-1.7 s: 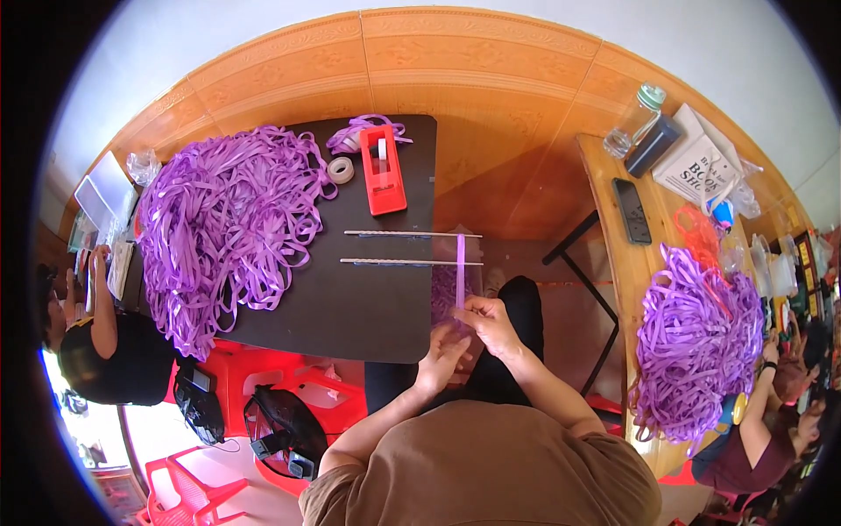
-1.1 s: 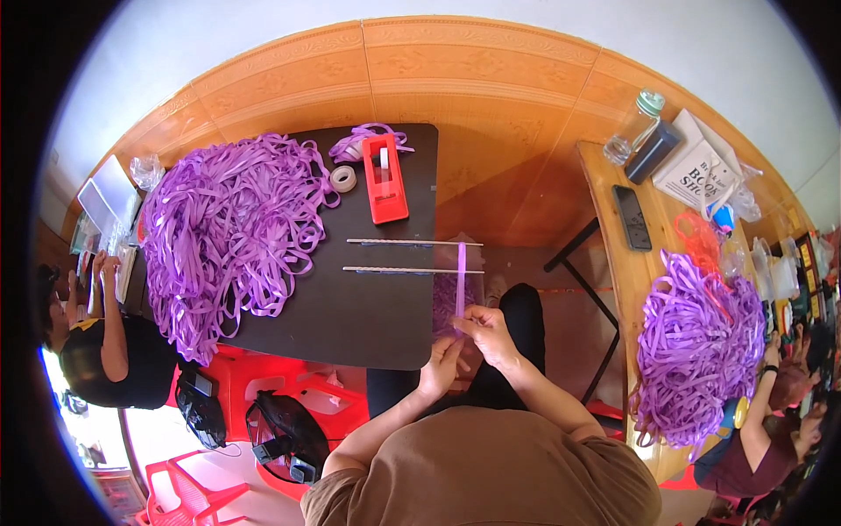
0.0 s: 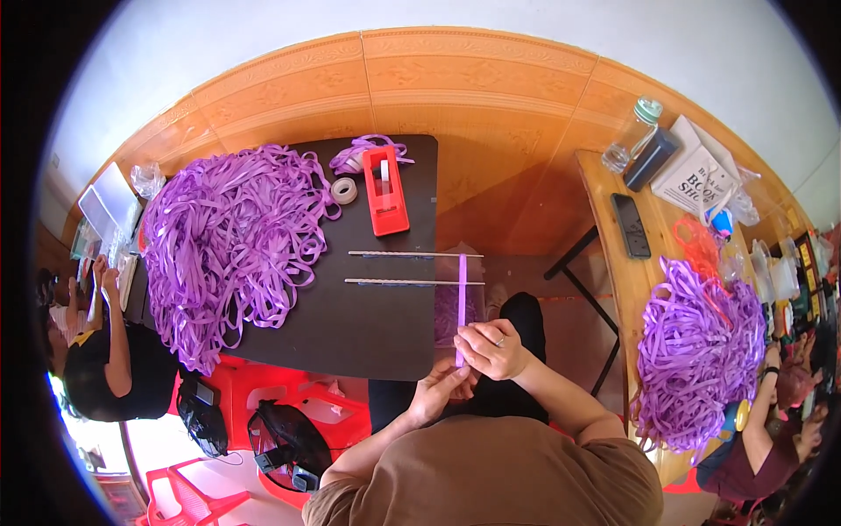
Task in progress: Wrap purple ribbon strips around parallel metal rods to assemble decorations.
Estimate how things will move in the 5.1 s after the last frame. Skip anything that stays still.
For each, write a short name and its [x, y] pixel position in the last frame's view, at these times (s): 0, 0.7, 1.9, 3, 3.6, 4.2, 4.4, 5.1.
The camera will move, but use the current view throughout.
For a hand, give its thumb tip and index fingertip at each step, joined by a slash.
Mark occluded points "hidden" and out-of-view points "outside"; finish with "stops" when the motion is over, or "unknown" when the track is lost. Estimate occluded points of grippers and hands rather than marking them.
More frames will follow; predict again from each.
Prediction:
purple ribbon strip: [461, 305] [463, 255] [458, 270] [461, 271] [462, 273] hidden hidden hidden
piece of clear tape: hidden hidden hidden hidden hidden hidden [385, 205] [427, 236]
left hand: [459, 366]/[468, 372] [467, 312]/[464, 297] [460, 274]/[462, 265] [441, 273]/[466, 282] [427, 271]/[468, 283] [430, 270]/[475, 279] [433, 273]/[472, 274] [438, 273]/[475, 277]
right hand: [468, 352]/[461, 341] [461, 229]/[467, 232] [469, 294]/[462, 281] [462, 290]/[456, 297] [439, 219]/[436, 220] [386, 184]/[387, 188] [385, 209]/[385, 214] [406, 230]/[411, 231]

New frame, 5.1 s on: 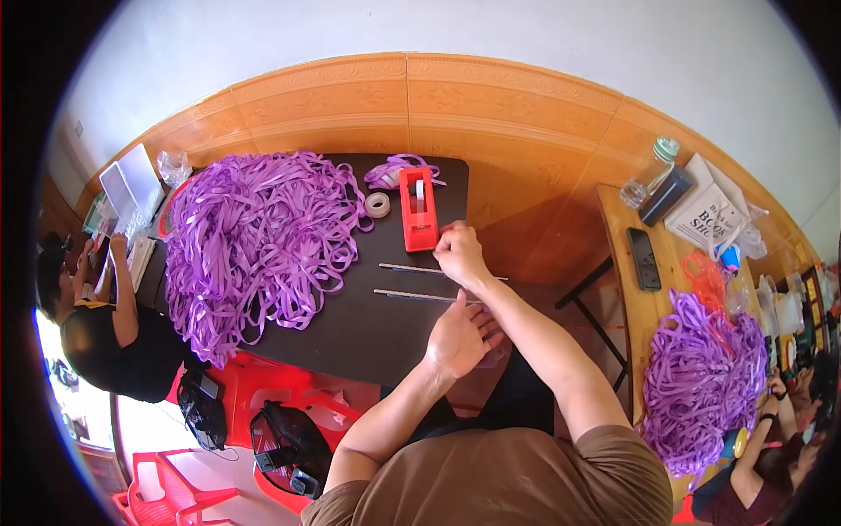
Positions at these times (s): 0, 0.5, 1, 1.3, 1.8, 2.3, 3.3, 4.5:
piece of clear tape: [453, 257] [480, 281] [483, 289] [481, 290] hidden hidden hidden hidden
right hand: [431, 250]/[436, 252] [484, 283]/[495, 290] [487, 293]/[494, 297] [481, 292]/[495, 296] [485, 291]/[493, 289] [482, 290]/[498, 293] [504, 291]/[484, 290] [516, 290]/[503, 292]

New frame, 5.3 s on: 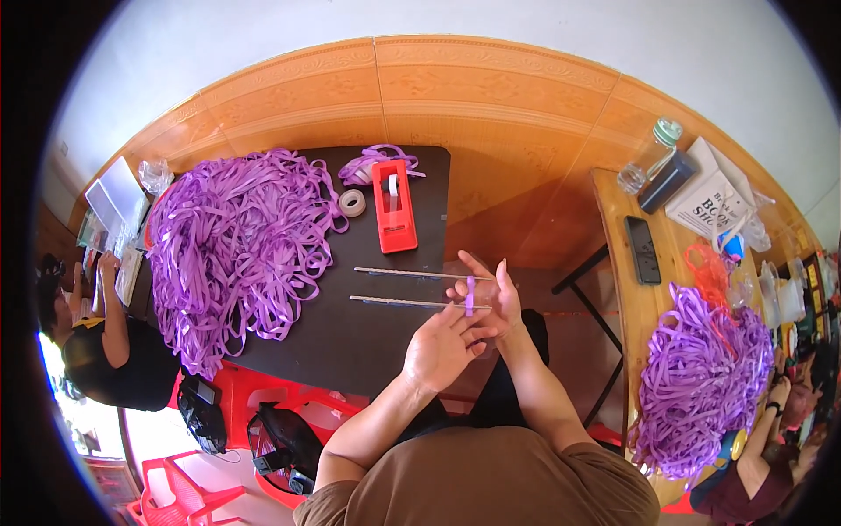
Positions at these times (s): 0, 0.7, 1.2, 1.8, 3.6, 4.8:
right hand: [506, 262]/[462, 256] [492, 293]/[490, 269] [466, 292]/[464, 266] [470, 289]/[464, 268] [457, 277]/[457, 260] [481, 283]/[455, 273]

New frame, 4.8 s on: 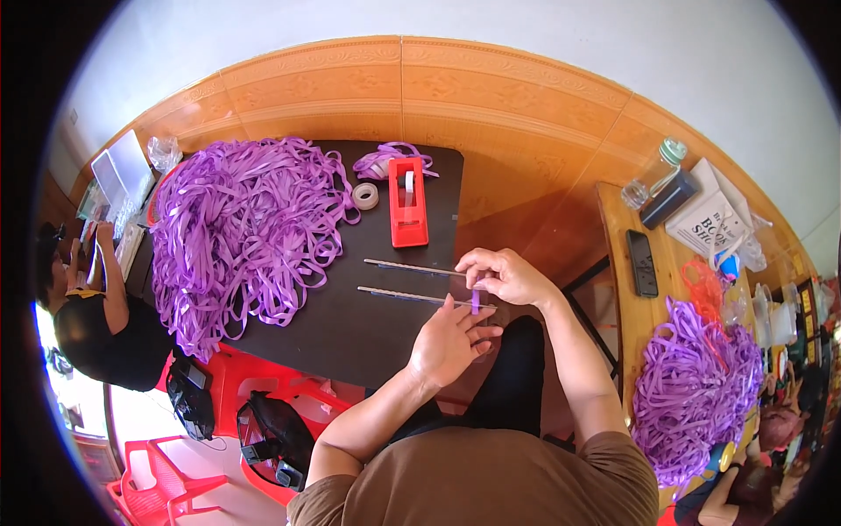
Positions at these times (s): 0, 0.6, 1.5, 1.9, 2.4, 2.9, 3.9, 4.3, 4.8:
left hand: [449, 298]/[484, 303] [449, 298]/[484, 305] [450, 298]/[485, 305] [450, 298]/[484, 304] [448, 299]/[484, 305] [453, 299]/[486, 304] [503, 366]/[520, 368] [279, 262]/[276, 228] [262, 270]/[269, 247]
right hand: [487, 283]/[463, 272] [494, 284]/[497, 271] [477, 283]/[481, 272] [482, 289]/[493, 282] [480, 287]/[474, 269] [495, 284]/[493, 260] [491, 308]/[491, 300] [499, 350]/[500, 341] [498, 353]/[499, 345]

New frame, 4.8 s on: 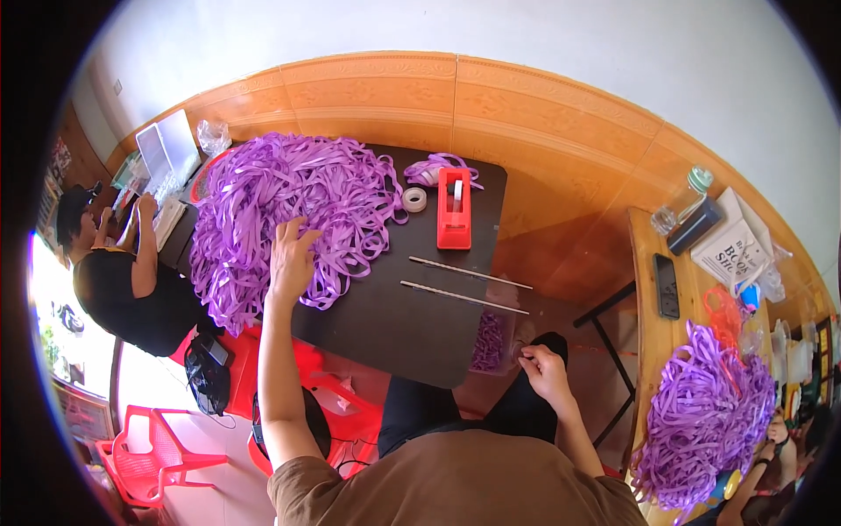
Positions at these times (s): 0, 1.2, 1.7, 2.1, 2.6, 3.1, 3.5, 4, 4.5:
purple ribbon strip: hidden [503, 382] [532, 354] [529, 319] [505, 293] [496, 323] [489, 327] stops
left hand: [308, 255]/[318, 235] [520, 360]/[516, 354] [527, 369]/[531, 368] [527, 336]/[533, 333] [507, 310]/[512, 305] [487, 367]/[495, 367] [478, 377]/[486, 375] [472, 380]/[477, 381] [474, 378]/[480, 372]
right hand: [523, 361]/[525, 353] [565, 361]/[578, 312] [559, 332]/[559, 321] [544, 293]/[542, 286] [508, 282]/[505, 273] [482, 357]/[480, 360] [464, 386]/[459, 381] [475, 370]/[475, 373] [467, 391]/[468, 390]

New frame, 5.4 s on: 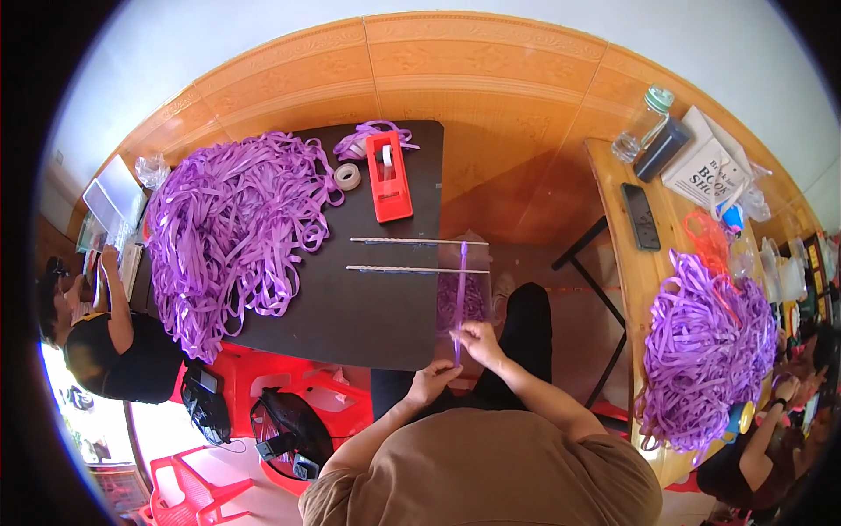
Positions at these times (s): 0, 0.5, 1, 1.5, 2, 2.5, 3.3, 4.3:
purple ribbon strip: [461, 296] [459, 297] [459, 290] [461, 294] [464, 276] [468, 259] [469, 287] [504, 321]
left hand: [458, 371]/[456, 371] [457, 364]/[455, 358] [454, 350]/[454, 346] [457, 350]/[454, 348] [473, 320]/[472, 317] [465, 281]/[476, 278] [470, 325]/[474, 313] [496, 321]/[499, 319]
right hand: [453, 333]/[455, 338] [455, 348]/[453, 351] [456, 345]/[453, 345] [455, 353]/[452, 353] [463, 356]/[463, 359] [472, 343]/[466, 342] [484, 293]/[488, 261] [518, 310]/[511, 302]

